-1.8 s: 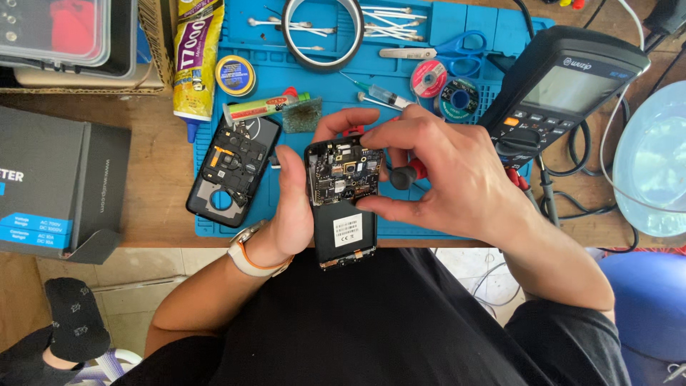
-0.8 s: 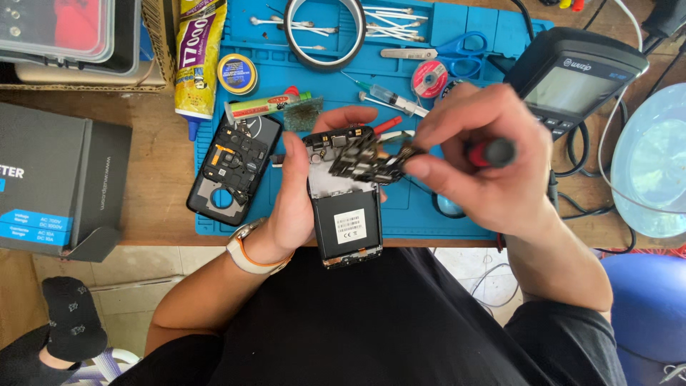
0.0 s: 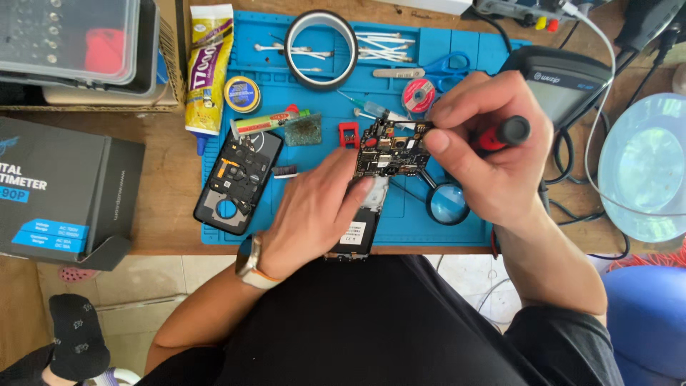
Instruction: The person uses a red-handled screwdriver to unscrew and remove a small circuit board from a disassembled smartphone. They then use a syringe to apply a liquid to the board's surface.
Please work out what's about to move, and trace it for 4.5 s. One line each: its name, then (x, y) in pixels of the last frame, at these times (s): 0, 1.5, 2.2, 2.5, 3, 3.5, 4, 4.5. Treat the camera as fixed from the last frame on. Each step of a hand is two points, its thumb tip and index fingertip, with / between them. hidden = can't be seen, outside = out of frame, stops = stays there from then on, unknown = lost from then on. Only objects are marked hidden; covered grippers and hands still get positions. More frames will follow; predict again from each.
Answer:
small phone circuit board: (392, 149) (288, 199) (303, 200) (302, 200) (310, 203) (340, 197) (343, 189) (351, 189)
red-handled screwdriver: (501, 135) hidden outside outside (374, 198) (420, 187) (415, 176) (411, 185)
left hand: (370, 180)/(358, 166) (311, 233)/(248, 174) (317, 236)/(273, 165) (316, 236)/(270, 166) (319, 240)/(273, 171) (351, 233)/(312, 158) (356, 232)/(319, 150) (369, 206)/(347, 148)
right hand: (432, 133)/(452, 117) (274, 39)/outside outside (272, 47)/outside (356, 208)/(308, 148) (367, 242)/(356, 148) (364, 224)/(357, 140) (356, 221)/(367, 182)

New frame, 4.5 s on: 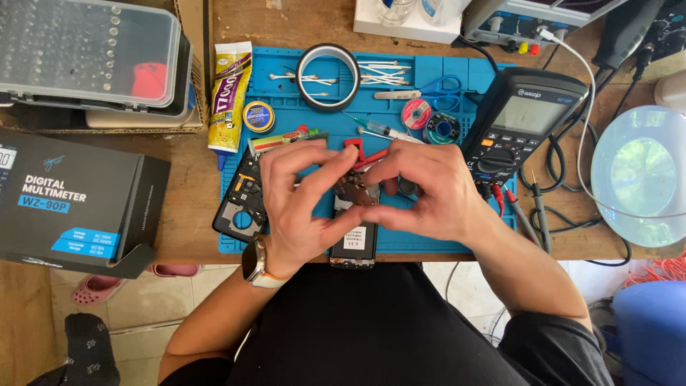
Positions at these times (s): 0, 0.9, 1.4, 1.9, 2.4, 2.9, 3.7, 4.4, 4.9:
small phone circuit board: (355, 190) (346, 194) (362, 204) (369, 216) (372, 212) (372, 214) (355, 204) (317, 186) (323, 196)
red-handled screwdriver: (408, 186) (410, 179) (432, 188) hidden hidden hidden (435, 203) (534, 203) (529, 209)
left hand: (371, 204)/(351, 153) (369, 228)/(342, 151) (379, 236)/(361, 164) (393, 244)/(374, 178) (396, 239)/(373, 175) (393, 243)/(374, 176) (363, 237)/(358, 167) (334, 217)/(313, 151) (342, 222)/(323, 162)
right hand: (360, 219)/(370, 185) (372, 185)/(384, 196) (371, 187)/(374, 162) (371, 187)/(365, 181) (378, 182)/(369, 181) (380, 182)/(371, 183) (393, 184)/(379, 174) (429, 209)/(449, 220) (429, 208)/(445, 220)

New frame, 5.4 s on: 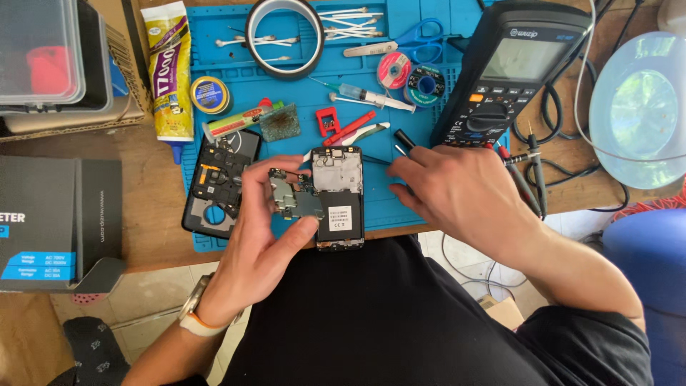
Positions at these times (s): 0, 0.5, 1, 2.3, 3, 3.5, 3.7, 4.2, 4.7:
small phone circuit board: (295, 195) (317, 197) (306, 211) (312, 210) (308, 230) (310, 220) (299, 231) (256, 234) (217, 218)
opened smartphone body with white label: (339, 198) (348, 193) (336, 198) (336, 198) (336, 198) (324, 195) (348, 206) stops
red-handled screwdriver: (511, 159) (534, 163) (520, 162) (469, 141) (470, 146) (465, 144) (448, 136) (409, 119) hidden
red and white toothbrush: (354, 135) (326, 132) (320, 134) stops
black tweezers: (376, 160) (376, 160) (376, 160) (366, 118) (372, 128) stops
left hand: (309, 216)/(293, 170) (333, 220)/(318, 170) (323, 237)/(308, 187) (335, 230)/(304, 182) (330, 256)/(305, 201) (334, 241)/(303, 194) (321, 255)/(300, 205) (289, 261)/(254, 198) (250, 249)/(197, 180)
right hand: (396, 186)/(412, 179) (420, 185)/(439, 188) (423, 180)/(434, 186) (371, 187)/(377, 183) (376, 189)/(383, 183) (371, 193)/(373, 187) (369, 181)/(380, 177) (319, 165)/(327, 173) (296, 197)/(296, 165)

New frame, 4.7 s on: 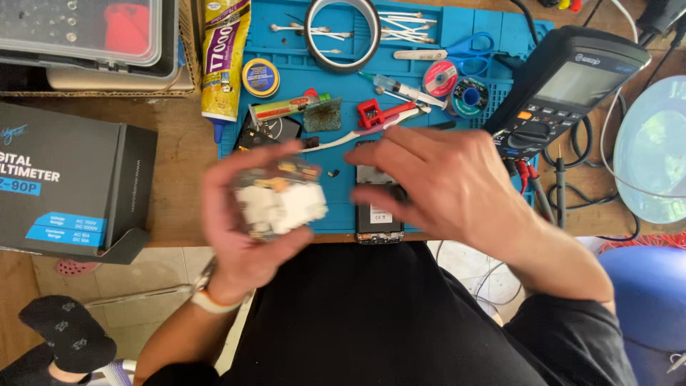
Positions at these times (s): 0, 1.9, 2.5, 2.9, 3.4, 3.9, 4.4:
small phone circuit board: (279, 199) (378, 168) (383, 190) (385, 195) (371, 204) (379, 175) (389, 190)
red-handled screwdriver: hidden (436, 176) (462, 190) (467, 190) (458, 191) (455, 167) (461, 173)
left hand: (308, 234)/(264, 158) (340, 364)/outside (374, 252)/(336, 136) (389, 241)/(369, 159) (402, 242)/(385, 153) (413, 194)/(382, 128) (421, 229)/(388, 160)
right hand: (351, 189)/(356, 157) (379, 194)/(386, 128) (393, 231)/(396, 148) (401, 239)/(411, 151) (403, 240)/(391, 150) (404, 166)/(409, 171) (405, 175)/(416, 181)

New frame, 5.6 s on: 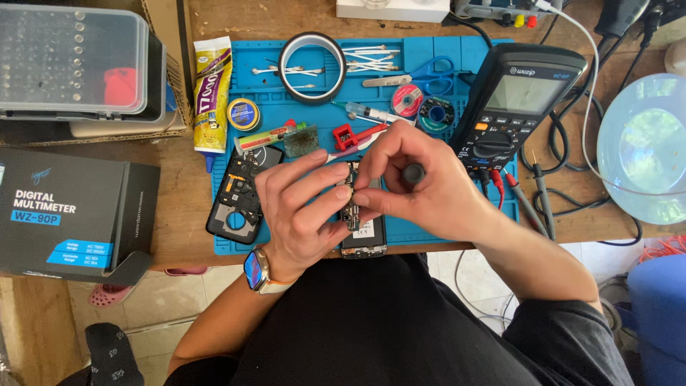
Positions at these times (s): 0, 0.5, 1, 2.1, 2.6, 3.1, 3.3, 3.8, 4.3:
small phone circuit board: (352, 198) (347, 192) (298, 191) (207, 201) (224, 202) (223, 200) (225, 199) (281, 204) (297, 203)
red-handled screwdriver: (413, 174) (410, 173) (429, 163) (400, 108) (396, 100) (357, 117) (342, 134) (321, 197) (349, 207)
left hand: (363, 225)/(348, 191) (373, 215)/(339, 178) (346, 221)/(284, 159) (177, 237)/(218, 163) (190, 237)/(236, 164) (192, 234)/(233, 163) (197, 230)/(234, 162) (283, 254)/(269, 172) (307, 248)/(283, 171)
right hand: (355, 195)/(373, 176) (358, 198)/(368, 177) (371, 176)/(382, 161) (364, 140)/(351, 152) (347, 143)/(343, 145) (300, 176)/(309, 173) (294, 198)/(320, 191) (310, 242)/(308, 162) (319, 233)/(318, 184)

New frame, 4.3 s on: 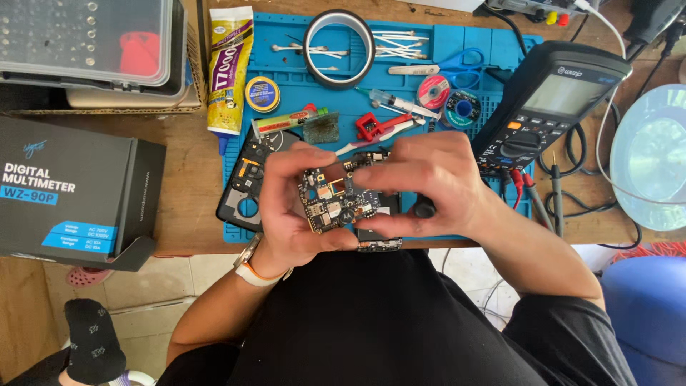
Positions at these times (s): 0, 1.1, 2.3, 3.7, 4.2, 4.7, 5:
small phone circuit board: (339, 195) (331, 194) (325, 174) (351, 200) (344, 203) (351, 199) (350, 201)
red-handled screwdriver: (424, 207) (456, 213) (447, 224) (412, 200) stops
clear syringe with teal needle: (397, 103) (397, 103) (397, 103) (385, 100) (426, 103) (438, 216) (446, 218)
left hand: (349, 243)/(324, 160) (351, 235)/(314, 157) (343, 216)/(295, 142) (365, 246)/(326, 164) (362, 252)/(320, 173) (367, 251)/(328, 169) (370, 251)/(327, 170)
right hand: (360, 228)/(364, 177) (403, 243)/(394, 195) (439, 272)/(423, 229) (403, 99)/(428, 120) (430, 107)/(447, 96) (437, 231)/(451, 214) (438, 231)/(459, 216)

